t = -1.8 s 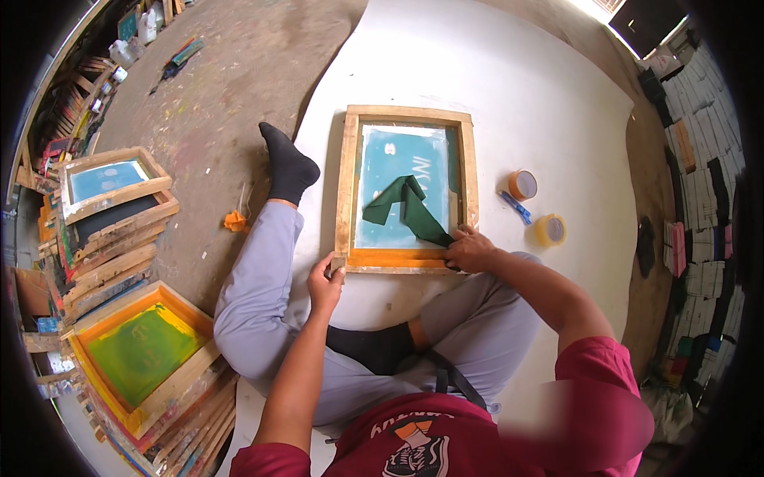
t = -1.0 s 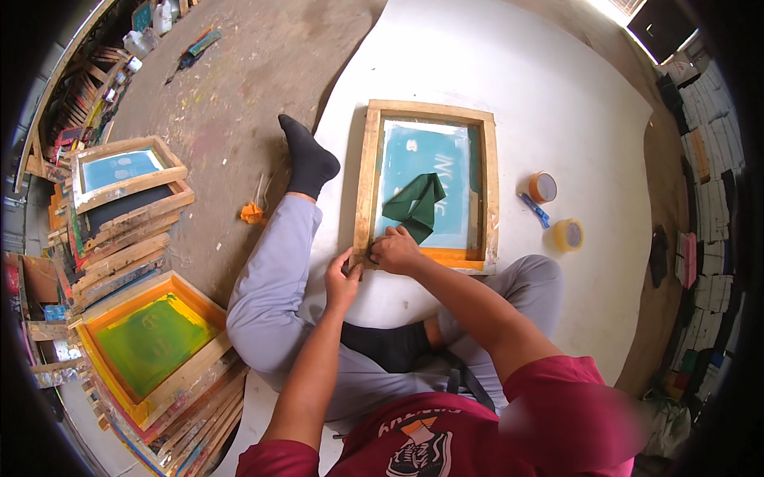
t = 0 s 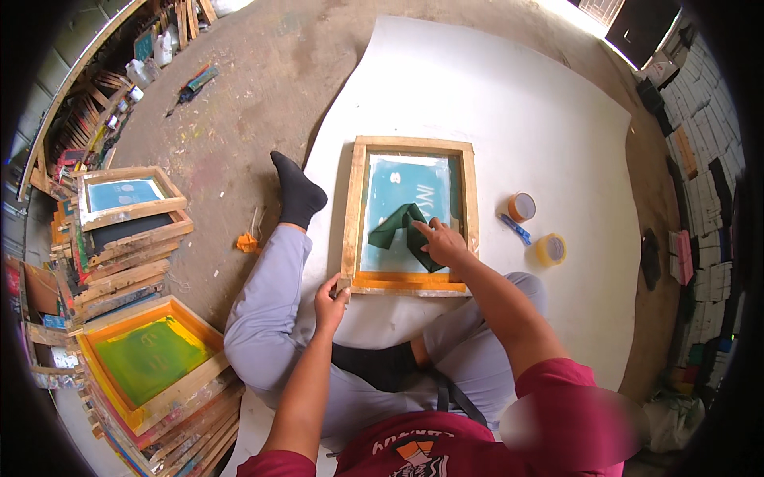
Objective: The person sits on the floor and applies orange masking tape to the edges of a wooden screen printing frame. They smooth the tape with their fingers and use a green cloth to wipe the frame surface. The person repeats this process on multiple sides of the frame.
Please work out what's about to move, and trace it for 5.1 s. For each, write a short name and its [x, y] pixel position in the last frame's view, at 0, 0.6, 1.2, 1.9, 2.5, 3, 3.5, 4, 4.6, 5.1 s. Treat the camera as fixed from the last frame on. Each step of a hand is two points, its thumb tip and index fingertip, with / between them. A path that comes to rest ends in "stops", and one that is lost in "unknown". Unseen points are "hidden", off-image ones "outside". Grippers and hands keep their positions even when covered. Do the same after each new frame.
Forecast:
wooden screen printing frame with teal mesh: [411, 215] [412, 213] [404, 212] [396, 211] [394, 206] [386, 208] [385, 212] [384, 213] stops
green cloth: [406, 229] [394, 187] [394, 187] [394, 187] [394, 187] [394, 187] [394, 187] [374, 191] [318, 254] [324, 244]
left hand: [348, 289]/[340, 275] [350, 285]/[344, 270] [319, 246]/[302, 242] [319, 207]/[305, 192] [317, 218]/[303, 205] [312, 250]/[310, 244] [309, 271]/[308, 265] [319, 279]/[316, 270] [334, 291]/[322, 268] [335, 290]/[325, 269]
right hand: [423, 248]/[416, 224] [439, 204]/[446, 188] [451, 243]/[454, 235] [408, 255]/[415, 249] [381, 279]/[392, 254] [420, 268]/[419, 257] [389, 268]/[390, 248] [396, 203]/[395, 196] [332, 271]/[330, 269] [331, 270]/[331, 265]

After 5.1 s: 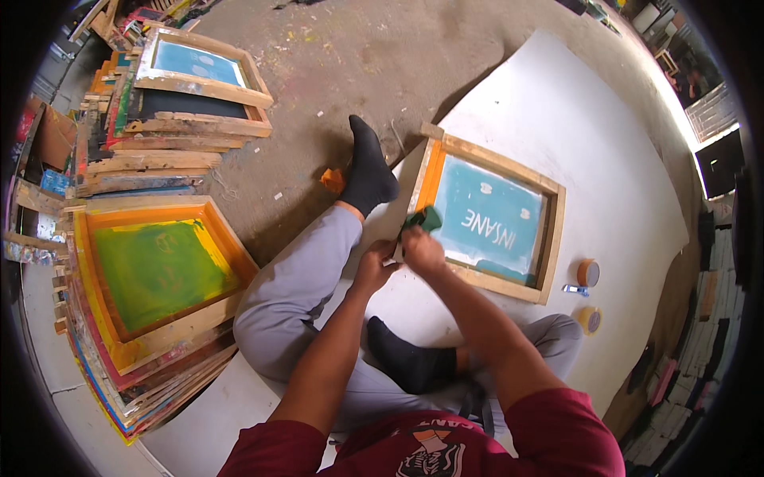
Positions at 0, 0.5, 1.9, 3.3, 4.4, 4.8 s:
green cloth: [423, 221] [422, 232] [506, 198] stops
orange tape roll: [587, 273] [587, 273] [588, 270] [564, 231] [547, 303] [570, 301]
strip of orange tape: hidden hidden hidden hidden [510, 270] [497, 261]
left hand: [401, 267]/[402, 242] [402, 265]/[400, 239] [380, 251]/[369, 233] [538, 260]/[535, 213] [507, 258]/[497, 256] [420, 222]/[415, 226]
right hand: [406, 246]/[408, 241] [428, 234]/[428, 231] [582, 261]/[582, 271] [568, 256]/[568, 251] [523, 304]/[543, 277] [548, 303]/[561, 283]

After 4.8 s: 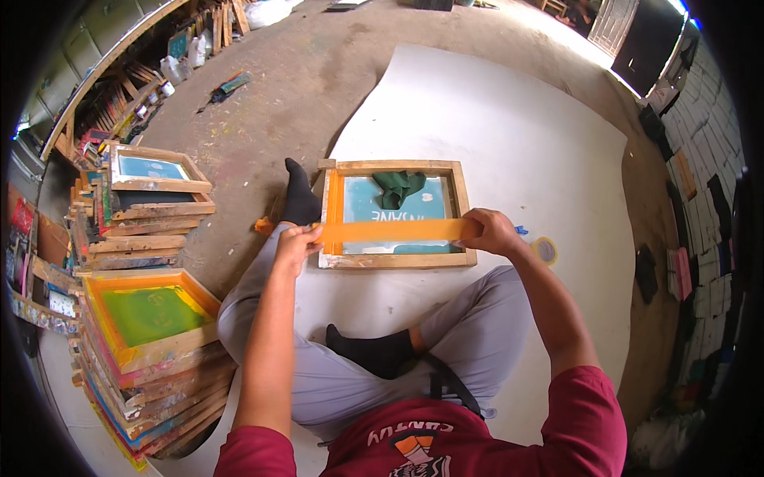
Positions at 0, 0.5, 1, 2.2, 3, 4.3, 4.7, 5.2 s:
orange tape roll: [472, 229] [495, 246] [491, 246] [485, 256] [482, 250] [474, 251] [489, 247] [489, 247]
blue utility knife: [522, 230] [522, 230] [522, 230] [522, 230] [522, 230] [522, 230] [500, 233] [497, 209]
strip of orange tape: [392, 230] [407, 253] [406, 259] [406, 266] stops
left hand: [320, 226]/[320, 232] [335, 250]/[333, 255] [331, 259]/[328, 259] [335, 267]/[328, 269] stops
right hand: [460, 244]/[465, 223] [488, 268]/[488, 244] [487, 259]/[490, 243] [478, 269]/[483, 252] [478, 267]/[478, 252] [470, 257]/[472, 257] [508, 234]/[506, 228] [504, 221]/[508, 216]

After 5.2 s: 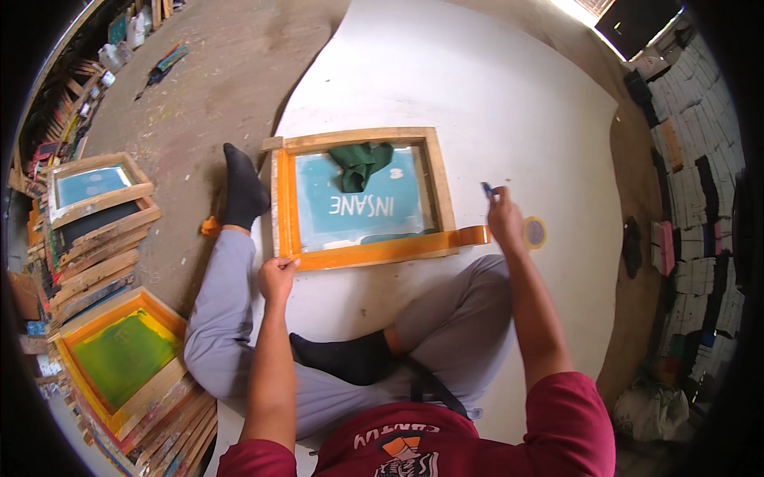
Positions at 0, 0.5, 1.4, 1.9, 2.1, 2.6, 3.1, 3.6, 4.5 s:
orange tape roll: [475, 235] [475, 235] [475, 235] [475, 235] [475, 235] [477, 239] [502, 184] stops
blue utility knife: [488, 192] [458, 241] [458, 238] [458, 245] [458, 247] [480, 227] [506, 193] [487, 204] [494, 212]
strip of orange tape: [375, 253] [377, 251] [378, 251] [379, 251] [378, 251] [379, 251] [373, 254] [373, 256] [362, 228]
left hand: [301, 260]/[291, 261] [302, 258]/[293, 261] [303, 257]/[295, 262] [303, 257]/[295, 261] [302, 257]/[294, 261] [300, 258]/[291, 262] [296, 260]/[288, 263] [294, 262]/[287, 265] [277, 232]/[274, 234]
right hand: [494, 201]/[499, 196] [464, 249]/[460, 235] [461, 250]/[458, 237] [464, 259]/[459, 250] [466, 256]/[463, 249] [477, 238]/[486, 234] [499, 196]/[506, 196] [485, 207]/[497, 196] [446, 219]/[446, 215]

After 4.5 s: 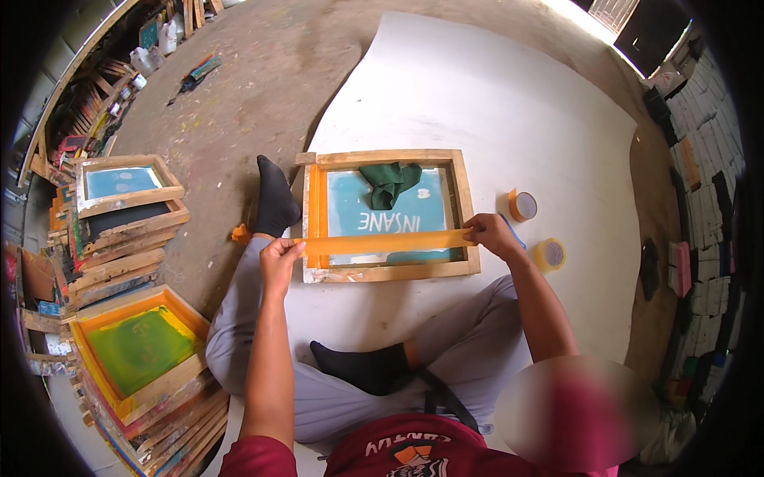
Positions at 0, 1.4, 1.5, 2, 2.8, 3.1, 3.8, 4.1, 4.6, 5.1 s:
strip of orange tape: [386, 242] [392, 245] [392, 245] [393, 253] [395, 261] [394, 261] [393, 266] stops
left hand: [303, 243]/[301, 245] [317, 245]/[311, 247] [318, 246]/[313, 248] [315, 258]/[312, 263] [319, 268]/[313, 265] [317, 268]/[309, 261] [321, 269]/[322, 269] stops
right hand: [466, 235]/[466, 232] [467, 237]/[473, 241] [466, 238]/[472, 243] [472, 244]/[475, 244] [469, 252]/[472, 243] [467, 251]/[476, 243] [467, 257]/[467, 255] [467, 258]/[466, 259] [467, 262]/[465, 265] [467, 263]/[466, 265]

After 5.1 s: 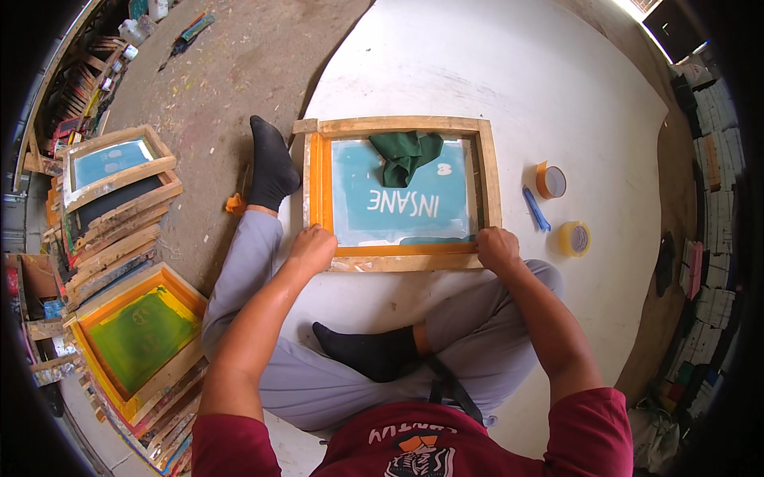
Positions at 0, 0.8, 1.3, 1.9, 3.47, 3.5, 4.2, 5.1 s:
strip of orange tape: [405, 249] [406, 250] [405, 251] [405, 251] [405, 260] [407, 259] [412, 257] [372, 260]
left hand: [320, 249]/[323, 248] [321, 249]/[324, 248] [322, 248]/[325, 248] [323, 248]/[326, 247] [325, 247]/[327, 245] [325, 247]/[327, 244] [371, 276]/[370, 254] [322, 257]/[310, 242]
right hand: [484, 245]/[483, 248] [484, 245]/[483, 247] [483, 244]/[484, 245] [484, 244]/[484, 246] [486, 243]/[485, 244] [486, 243]/[486, 244] [456, 275]/[452, 248] [402, 276]/[401, 249]

